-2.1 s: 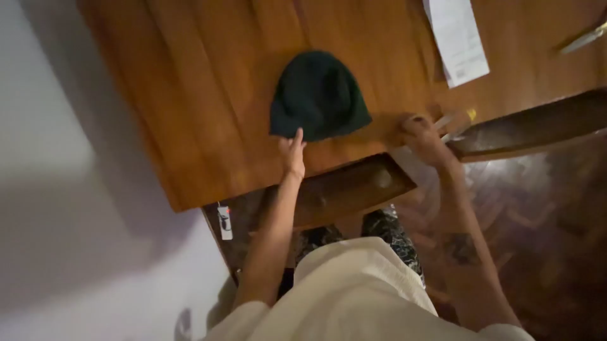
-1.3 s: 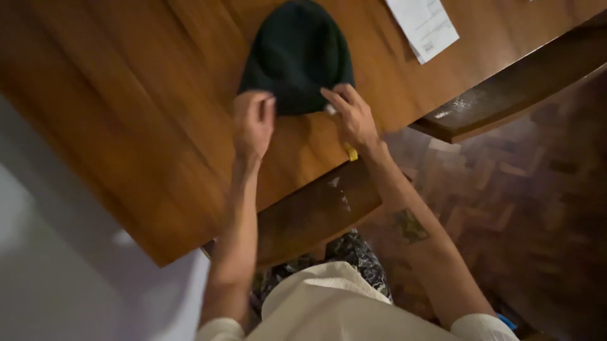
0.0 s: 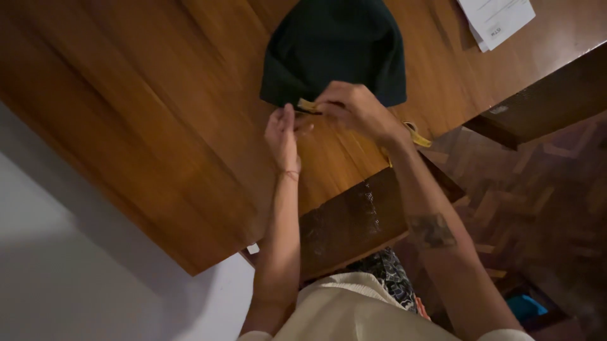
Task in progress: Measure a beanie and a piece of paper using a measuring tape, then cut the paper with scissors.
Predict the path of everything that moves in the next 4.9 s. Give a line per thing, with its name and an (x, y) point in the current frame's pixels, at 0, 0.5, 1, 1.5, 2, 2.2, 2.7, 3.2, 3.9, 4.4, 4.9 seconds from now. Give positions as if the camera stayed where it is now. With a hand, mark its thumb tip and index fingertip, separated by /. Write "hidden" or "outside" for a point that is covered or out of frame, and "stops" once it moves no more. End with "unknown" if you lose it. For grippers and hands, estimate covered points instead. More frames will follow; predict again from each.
yellow measuring tape: (412, 134) (403, 134) (403, 135) (370, 99) (369, 98) (370, 100) (370, 101) (367, 100) stops
left hand: (286, 108)/(288, 106) (288, 106)/(293, 97) (294, 100)/(296, 99) (293, 98)/(292, 98) (292, 96)/(291, 95) (292, 97)/(290, 96) (291, 97)/(290, 92) stops
right hand: (321, 104)/(319, 101) (307, 99)/(310, 98) (308, 99)/(315, 99) (375, 113)/(386, 84) (383, 100)/(388, 90) (383, 101)/(388, 90) (381, 103)/(387, 92) (383, 102)/(387, 94) (383, 103)/(384, 97) (384, 103)/(384, 98) (384, 106)/(380, 101)

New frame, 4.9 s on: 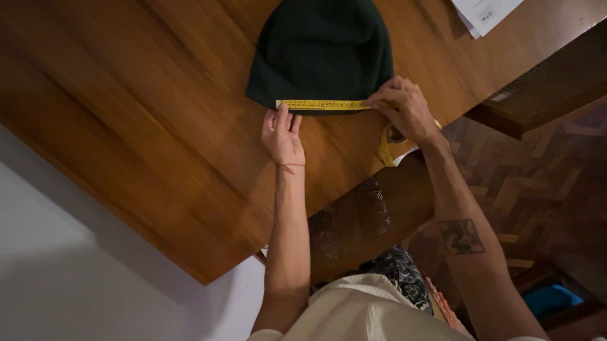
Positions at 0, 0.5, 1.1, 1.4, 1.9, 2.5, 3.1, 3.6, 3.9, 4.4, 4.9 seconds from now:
dark green beanie: (322, 58) (322, 54) (321, 53) (320, 53) (248, 59) stops
yellow measuring tape: (355, 105) (354, 104) (352, 105) (353, 104) (353, 105) (348, 101) (352, 107) (382, 84) (513, 24) outside outside
folded white paper: (485, 13) (485, 13) (485, 13) (485, 13) (485, 13) (485, 13) (485, 13) (485, 13) (485, 13) (485, 13) outside
left hand: (281, 107)/(278, 102) (282, 106)/(277, 99) (281, 107)/(276, 101) (279, 106)/(276, 101) (282, 108)/(269, 116) (283, 104)/(274, 99) (219, 113)/(216, 111) (298, 122)/(295, 118) (442, 71)/(437, 67) (476, 28)/(472, 24) (475, 38)/(459, 40)
right hand: (375, 106)/(370, 103) (374, 106)/(366, 101) (374, 107)/(365, 103) (373, 107)/(365, 104) (375, 110)/(363, 105) (359, 109)/(362, 105) (292, 95)/(293, 86) (410, 74)/(410, 70) outside outside outside

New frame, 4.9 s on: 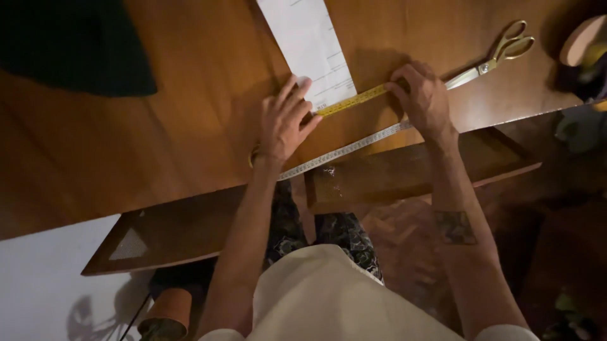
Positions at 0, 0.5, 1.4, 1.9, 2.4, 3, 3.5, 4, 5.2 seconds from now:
yellow measuring tape: (372, 93) (377, 87) (382, 83) (412, 77) (405, 74) (405, 76) (404, 75) (407, 76) (409, 77)
folded white paper: (307, 49) (316, 43) (321, 44) (315, 41) (316, 42) (315, 42) (316, 47) (322, 46) (315, 59)
left hand: (320, 117)/(305, 112) (322, 114)/(313, 88) (319, 106)/(311, 77) (319, 104)/(312, 77) (320, 105)/(311, 80) (320, 105)/(311, 78) (318, 106)/(312, 78) (317, 97)/(311, 78) (318, 97)/(312, 76)
right hand: (387, 85)/(398, 80) (393, 76)/(399, 73) (401, 73)/(416, 59) (503, 72)/(498, 53) (341, 127)/(344, 94) (340, 127)/(344, 95) (338, 126)/(343, 95) (341, 127)/(346, 94) (527, 62)/(523, 54)

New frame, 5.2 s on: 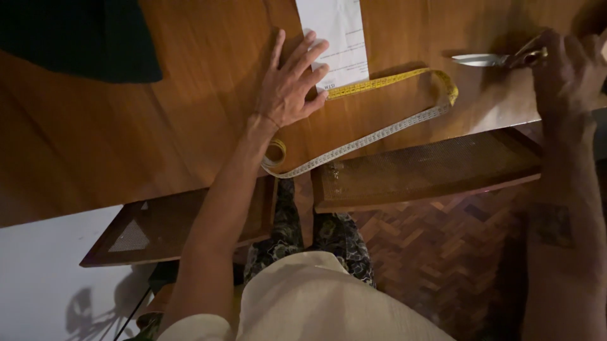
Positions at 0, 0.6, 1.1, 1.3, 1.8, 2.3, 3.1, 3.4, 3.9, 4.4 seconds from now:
gold-handled scissors: (510, 61) (502, 98) (349, 147) (344, 143) (341, 135) (338, 131) (338, 129) (338, 131) (391, 160) (497, 60)
left hand: (329, 91)/(323, 69) (332, 92)/(326, 71) (322, 84)/(328, 69) (323, 84)/(329, 68) (323, 82)/(325, 68) (321, 79)/(323, 67) (324, 80)/(324, 66) (323, 79)/(327, 64) (331, 96)/(325, 66) (323, 106)/(323, 67)
right hand: (556, 59)/(552, 49) (478, 122)/(470, 105) (356, 166)/(354, 178) (346, 166)/(342, 174) (338, 159)/(339, 164) (336, 154)/(335, 157) (335, 154)/(333, 158) (337, 156)/(335, 160) (402, 169)/(388, 167) (486, 90)/(495, 87)

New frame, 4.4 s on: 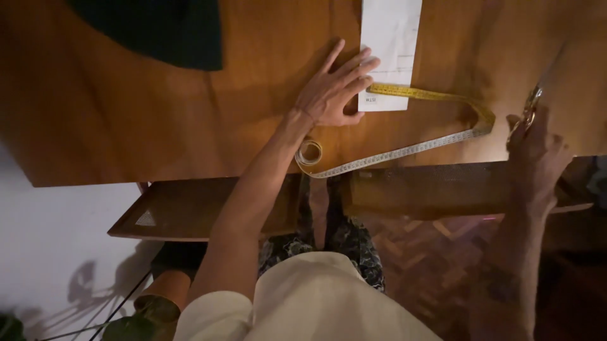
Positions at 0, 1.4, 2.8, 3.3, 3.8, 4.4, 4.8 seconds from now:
dark green beanie: (156, 27) (156, 27) (158, 65) (145, 90) (148, 88) (84, 92) (85, 94)
yellow measuring tape: (465, 99) (421, 108) (198, 161) (179, 148) (198, 118) (179, 110) (176, 110)
gold-handled scissors: (536, 95) (532, 65) (532, 65) (532, 65) hidden hidden hidden
folded white paper: (390, 49) (380, 34) stops
left hand: (361, 116)/(368, 81) (351, 142)/(358, 114) (204, 122)/(211, 127) (104, 60)/(123, 51) (143, 66)/(158, 55) (107, 76)/(117, 59) (109, 80)/(119, 61)
right hand: (521, 121)/(530, 119) (412, 101)/(422, 86) (197, 105)/(194, 98) (173, 122)/(174, 120) (178, 102)/(183, 105) (186, 119)/(189, 123) (180, 119)/(185, 124)

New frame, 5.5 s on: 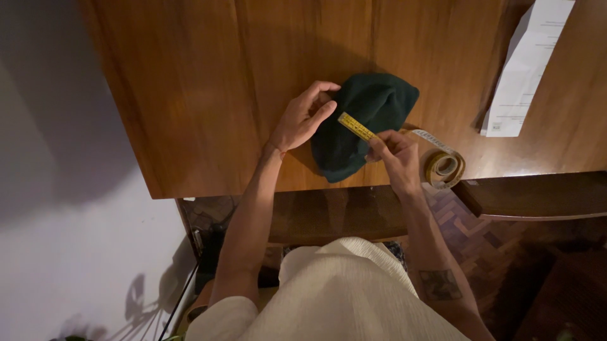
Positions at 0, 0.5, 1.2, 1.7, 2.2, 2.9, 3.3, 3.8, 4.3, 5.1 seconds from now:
yellow measuring tape: (419, 134) (419, 133) (417, 133) (415, 133) (413, 132) (415, 127) (415, 126) (416, 128) (410, 135) (373, 143)
left hand: (335, 104)/(337, 88) (337, 107)/(338, 90) (333, 115)/(335, 92) (334, 114)/(331, 91) (319, 110)/(317, 87) (309, 105)/(307, 86) (306, 104)/(304, 85) (313, 100)/(308, 92) (318, 106)/(304, 93) (317, 107)/(309, 96)
right hand: (375, 139)/(371, 144) (372, 139)/(367, 142) (365, 140)/(360, 143) (358, 136)/(356, 138) (361, 138)/(362, 138) (351, 140)/(339, 123) (336, 138)/(330, 120) (344, 134)/(329, 114) (349, 144)/(337, 122) (390, 167)/(384, 146)

